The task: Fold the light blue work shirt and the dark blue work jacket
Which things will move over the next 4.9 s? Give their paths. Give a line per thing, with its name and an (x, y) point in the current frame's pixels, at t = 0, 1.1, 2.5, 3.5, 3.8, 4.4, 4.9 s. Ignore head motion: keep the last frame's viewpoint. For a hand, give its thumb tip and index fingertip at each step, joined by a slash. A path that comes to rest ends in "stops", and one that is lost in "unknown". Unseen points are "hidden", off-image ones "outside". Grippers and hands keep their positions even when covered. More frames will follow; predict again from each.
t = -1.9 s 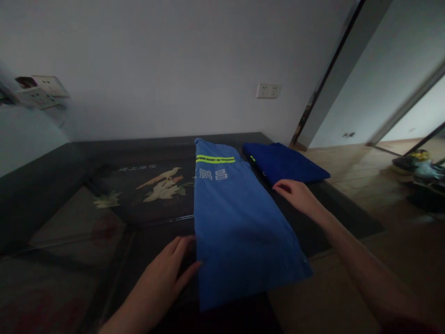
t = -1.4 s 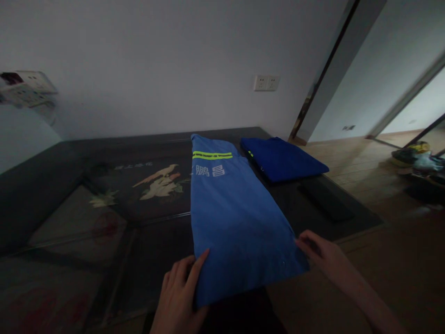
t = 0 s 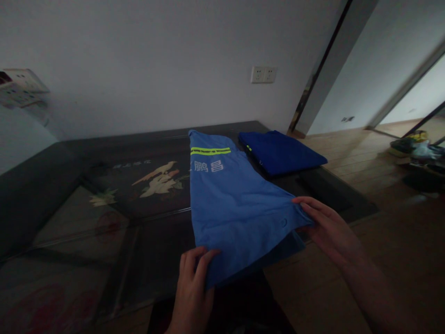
light blue work shirt: (235, 206) (236, 213) (230, 217) (234, 209) (228, 202) (223, 185) (217, 184)
left hand: (199, 280)/(217, 252) (206, 281)/(224, 266) (186, 294)/(208, 271) (217, 186)/(216, 176) (215, 165)/(214, 156) (211, 160)/(210, 154) (211, 160)/(210, 154)
right hand: (301, 204)/(292, 203) (299, 221)/(290, 217) (261, 221)/(256, 204) (233, 157)/(236, 155) (225, 150)/(225, 145) (225, 151)/(228, 146) (185, 131)/(189, 132)

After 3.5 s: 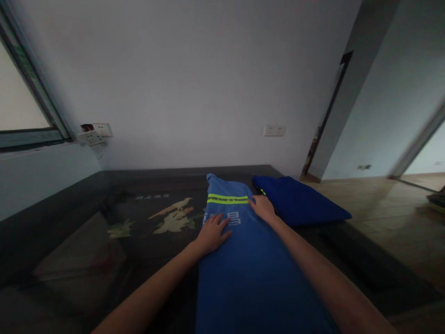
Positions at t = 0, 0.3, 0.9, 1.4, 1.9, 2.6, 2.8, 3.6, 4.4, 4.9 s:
light blue work shirt: (249, 262) (242, 252) (237, 230) (231, 228) (231, 229) (231, 231) (233, 230) (236, 228) stops
left hand: (231, 231)/(231, 219) (230, 206)/(229, 197) (226, 201)/(225, 194) (226, 200)/(225, 195) (226, 201)/(225, 195) stops
right hand: (249, 200)/(251, 198) (240, 192)/(240, 187) (240, 192)/(243, 187) (205, 172)/(208, 172) (203, 175)/(210, 179) (206, 178)/(207, 180) (206, 178)/(206, 180) (203, 187)/(205, 182) (219, 189)/(217, 183) (226, 188)/(228, 182)

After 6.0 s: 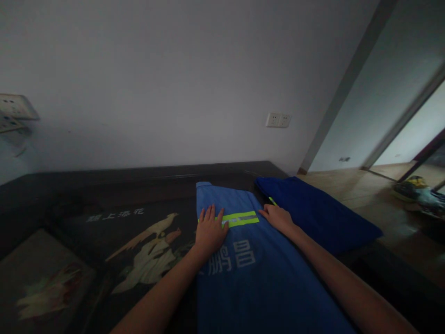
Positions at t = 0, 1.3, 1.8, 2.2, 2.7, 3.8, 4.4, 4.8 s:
light blue work shirt: (252, 271) (253, 270) (252, 269) (252, 269) (252, 273) (256, 279) (270, 321) outside
right hand: (260, 211)/(265, 215) (261, 208)/(267, 210) (250, 191)/(250, 192) (251, 191)/(252, 190) (250, 194)/(251, 193) (248, 215)/(247, 204) (256, 223)/(250, 211) (281, 289)/(267, 261)

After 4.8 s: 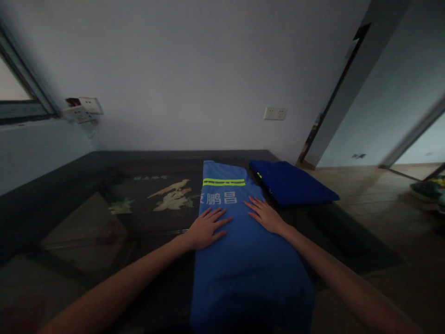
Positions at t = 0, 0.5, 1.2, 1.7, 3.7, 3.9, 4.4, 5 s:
light blue work shirt: (243, 243) (246, 246) (243, 242) (245, 247) (279, 251) (244, 228) (238, 230) (237, 227)
left hand: (227, 236)/(233, 221) (224, 248)/(237, 239) outside/(235, 309) (207, 316)/(236, 314) (185, 219)/(199, 221) (204, 178)/(207, 176) (205, 184)/(201, 177) (200, 183)/(203, 183)
right hand: (249, 215)/(245, 203) (254, 225)/(247, 211) (279, 271)/(264, 255) (311, 278)/(285, 268) (325, 203)/(338, 223) (279, 177)/(281, 185) (244, 180)/(245, 187) (245, 183)/(247, 186)

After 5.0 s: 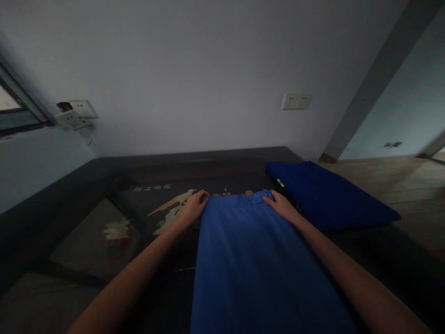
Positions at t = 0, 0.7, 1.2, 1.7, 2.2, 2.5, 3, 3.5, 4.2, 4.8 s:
left hand: (207, 199)/(210, 198) (204, 199)/(208, 195) (210, 196)/(216, 193) (225, 213)/(224, 199) (226, 213)/(224, 199) (222, 211)/(219, 196) (236, 262)/(239, 239) (229, 280)/(238, 265) (229, 302)/(240, 281) outside/(195, 313)
right hand: (263, 197)/(266, 200) (261, 195)/(265, 197) (263, 188)/(264, 182) (252, 208)/(250, 195) (253, 209)/(251, 194) (267, 205)/(262, 188) (276, 264)/(272, 236) (297, 271)/(286, 241) (291, 297)/(276, 263) (263, 303)/(247, 277)

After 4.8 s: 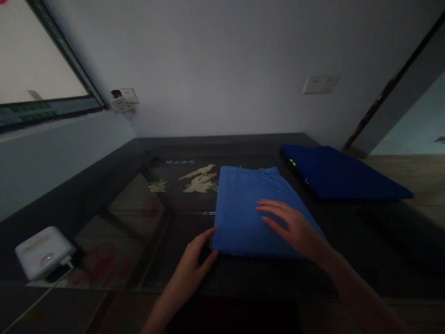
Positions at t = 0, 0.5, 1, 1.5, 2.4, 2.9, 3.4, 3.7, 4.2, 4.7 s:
light blue work shirt: (259, 212) (264, 210) (266, 209) (267, 210) (267, 216) stops
left hand: (216, 250)/(217, 229) (219, 251)/(220, 227) (215, 252)/(216, 238) (223, 254)/(221, 223) (233, 254)/(241, 237) (235, 264)/(242, 238) (242, 224)/(244, 211) (245, 223)/(246, 206) (244, 219)/(243, 205) (225, 176)/(223, 178)
right hand: (265, 218)/(255, 209) (214, 179)/(219, 170) stops

